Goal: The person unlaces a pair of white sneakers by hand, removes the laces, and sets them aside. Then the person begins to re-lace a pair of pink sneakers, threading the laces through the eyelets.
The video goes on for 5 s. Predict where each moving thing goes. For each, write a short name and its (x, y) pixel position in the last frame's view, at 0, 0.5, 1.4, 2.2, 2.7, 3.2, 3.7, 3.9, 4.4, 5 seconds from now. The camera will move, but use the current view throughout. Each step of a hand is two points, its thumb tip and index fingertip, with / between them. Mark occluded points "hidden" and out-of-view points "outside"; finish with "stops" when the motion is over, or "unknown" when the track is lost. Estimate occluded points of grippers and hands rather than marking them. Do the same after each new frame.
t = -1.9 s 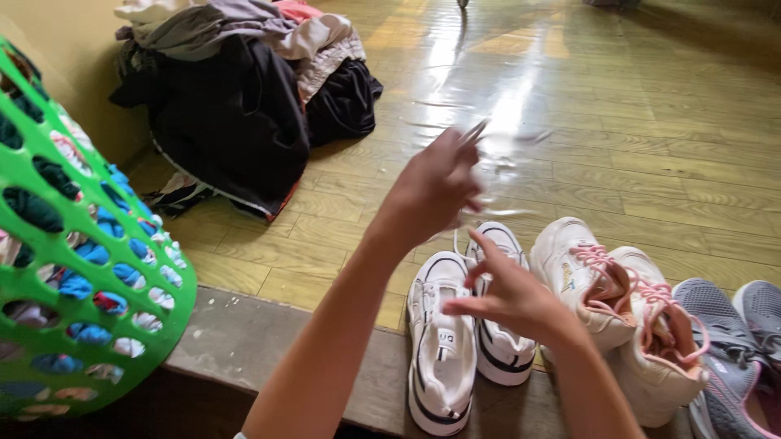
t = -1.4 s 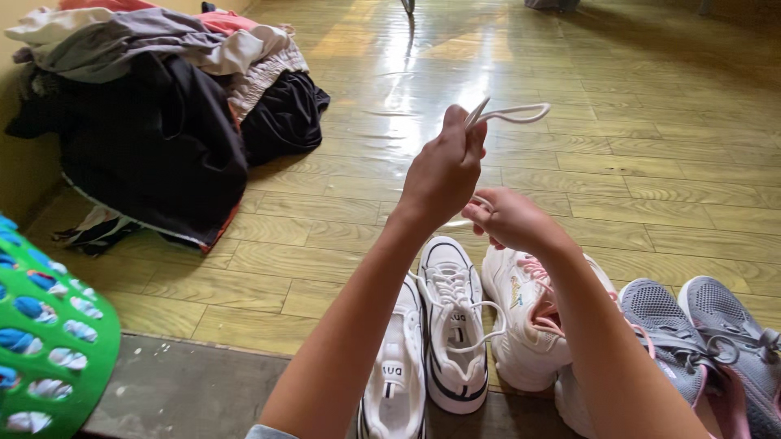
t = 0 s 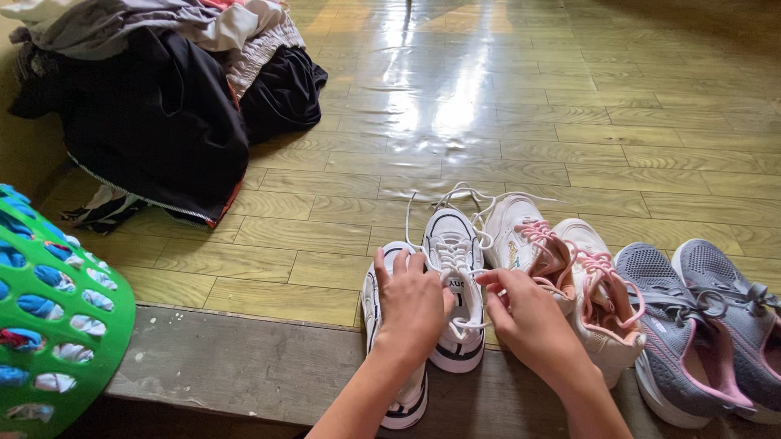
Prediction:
white sneaker with black trim: (454, 290) (459, 319) (456, 320) (456, 316) (455, 324) stops
white shoelace: (453, 261) (463, 288) (470, 292) (460, 285) (459, 293) (463, 296) (468, 293) (457, 291) (469, 294) (459, 288)
left hand: (449, 291)/(431, 285) (454, 320)/(445, 287) (456, 296)/(456, 297) (407, 253)/(420, 258) (449, 336)/(430, 307) (437, 321)/(432, 319) (438, 317)/(433, 312) (440, 315)/(433, 314) (461, 294)/(461, 287) (431, 265)/(421, 273)
right hand: (487, 299)/(481, 283) (479, 318)/(492, 297) (474, 325)/(484, 294) (471, 326)/(481, 302) (462, 322)/(469, 296) (482, 307)/(486, 281) (511, 259)/(523, 245) (450, 310)/(457, 295) (483, 296)/(510, 269) (487, 309)/(502, 285)

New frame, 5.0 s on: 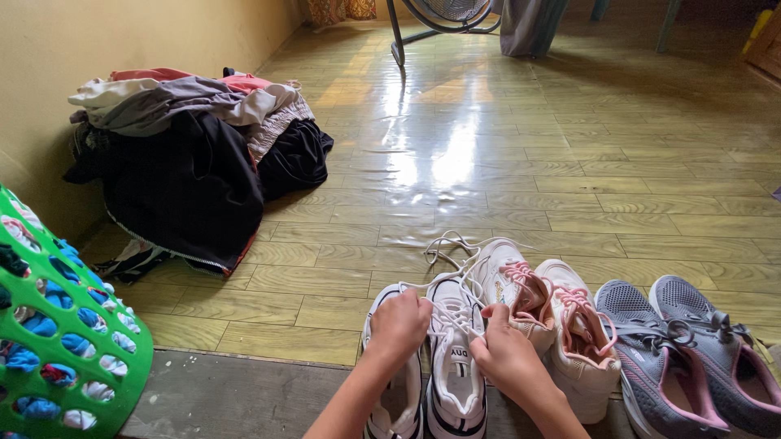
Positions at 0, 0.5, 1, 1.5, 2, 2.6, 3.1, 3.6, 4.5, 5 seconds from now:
left hand: (427, 299)/(418, 307) (423, 286)/(416, 291) (449, 322)/(440, 328) (414, 293)/(400, 279) (436, 337)/(438, 334) (434, 335)/(434, 325) (436, 337)/(439, 330) (437, 337)/(438, 327) (461, 327)/(454, 321) (458, 335)/(457, 323)
right hand: (480, 338)/(492, 316) (470, 348)/(486, 318) (468, 349)/(479, 319) (467, 344)/(477, 316) (448, 344)/(448, 327) (445, 338)/(455, 332) (473, 314)/(471, 291) (534, 265)/(539, 264) (478, 338)/(490, 304) (477, 339)/(488, 307)

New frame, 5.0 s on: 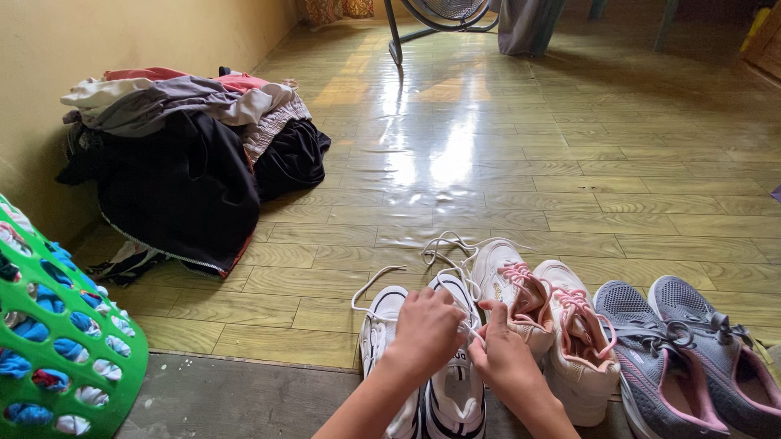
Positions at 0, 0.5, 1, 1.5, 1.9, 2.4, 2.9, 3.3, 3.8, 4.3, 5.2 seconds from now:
white shoelace: (456, 315) (439, 319) (456, 317) (424, 319) (442, 318) (441, 319) (447, 315) (441, 319) (451, 314) stops
left hand: (457, 336)/(455, 324) (397, 281)/(391, 264) (445, 309)/(436, 305) (343, 244)/(343, 249) (453, 356)/(433, 336) (434, 334)/(430, 340) (434, 335)/(433, 339) (435, 335)/(434, 338) (432, 334)/(431, 325) (432, 334)/(431, 322) (453, 321)/(452, 321)
right hand: (476, 340)/(486, 307) (475, 341)/(484, 310) (474, 341)/(482, 311) (473, 342)/(481, 314) (464, 344)/(470, 317) (446, 338)/(447, 318) (469, 302)/(479, 305) (444, 333)/(451, 322) (475, 296)/(481, 283) (482, 289)/(493, 293) (459, 343)/(465, 301)

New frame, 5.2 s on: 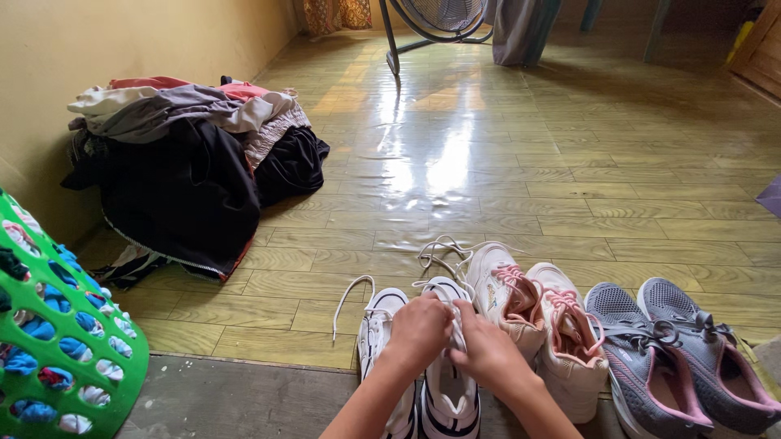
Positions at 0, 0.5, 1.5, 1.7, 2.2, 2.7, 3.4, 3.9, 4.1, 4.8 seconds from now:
white shoelace: (447, 311) (440, 313) (447, 311) (450, 315) (409, 312) (419, 309) (441, 308) (444, 307) (455, 303) (461, 296)
left hand: (450, 321)/(449, 321) (425, 295)/(414, 300) (438, 303)/(447, 291) (448, 318)/(444, 310) (347, 238)/(338, 245) (448, 348)/(427, 341) (426, 328)/(420, 331) (425, 329)/(419, 335) stops
right hand: (456, 342)/(462, 301) (474, 332)/(481, 297) (467, 337)/(475, 304) (468, 338)/(476, 305) (467, 337)/(474, 307) (456, 336)/(460, 311) (470, 289)/(484, 290) (473, 270)/(482, 277) (504, 260)/(513, 247) (519, 248)/(527, 251)

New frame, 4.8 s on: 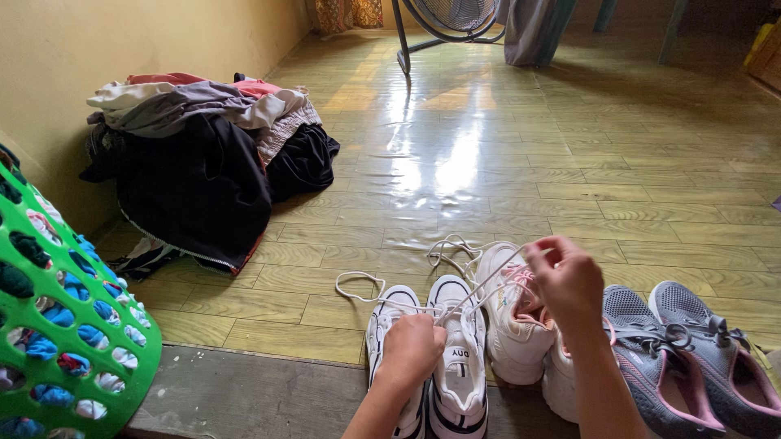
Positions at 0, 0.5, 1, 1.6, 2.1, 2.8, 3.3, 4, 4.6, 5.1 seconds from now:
white shoelace: (470, 296) (460, 304) (460, 304) (443, 307) (461, 308) (439, 237) (469, 231) (459, 264) (482, 225) (451, 201)
left hand: (436, 329)/(429, 337) (448, 305)/(438, 314) (455, 314)/(455, 310) (424, 250)/(419, 250) (462, 312)/(453, 309) (421, 161)/(429, 161) (466, 186)/(477, 174) (477, 332)/(438, 347) (479, 336)/(439, 350) (479, 338)/(432, 355)
right hand: (530, 250)/(537, 253) (465, 312)/(492, 271) (480, 328)/(487, 293) (483, 338)/(490, 300) (472, 333)/(483, 298) (463, 347)/(470, 325) (447, 292)/(456, 267) (468, 221)/(458, 230) (506, 177)/(480, 185) (433, 161)/(421, 176)

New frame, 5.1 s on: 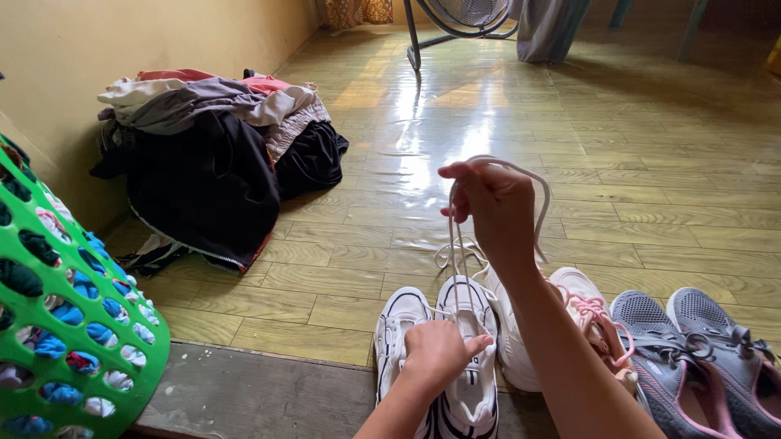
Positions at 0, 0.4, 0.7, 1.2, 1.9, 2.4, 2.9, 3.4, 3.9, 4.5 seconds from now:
white sneaker with black trim: (403, 362) (403, 362) (403, 362) (403, 362) (403, 362) (408, 357) (403, 367) (324, 349) (320, 343) (320, 343)
white sneaker with black trim: (466, 359) (466, 359) (469, 360) (469, 359) (468, 350) (467, 350) (463, 360) (379, 336) stops
white shoelace: (470, 201) (517, 157) (488, 269) (472, 289) (486, 203) (439, 256) stops
pale pink sneaker with pink laces: (517, 324) (517, 324) (517, 324) (517, 324) (517, 324) (517, 324) (517, 324) (517, 324) (529, 309) (513, 349)
pale pink sneaker with pink laces: (594, 335) (594, 335) (594, 335) (594, 335) (594, 335) (594, 335) (594, 335) (594, 335) (590, 331) (582, 391)
left hand: (493, 342)/(445, 357) (481, 333)/(445, 344) (450, 322)/(444, 332) (449, 325)/(444, 333) (460, 323)/(447, 326) (410, 364)/(397, 319) (385, 369)/(375, 337) (304, 344)/(300, 316) (517, 376)/(520, 341) (516, 389)/(512, 361)
right hand: (454, 161)/(441, 175) (552, 109)/(518, 137) (464, 279)/(468, 271) (471, 299)/(477, 309) (497, 204)/(503, 214) (480, 306)/(485, 282) (485, 358)/(485, 322) (398, 322)/(400, 297) (540, 365)/(548, 326) (559, 409)/(556, 376)

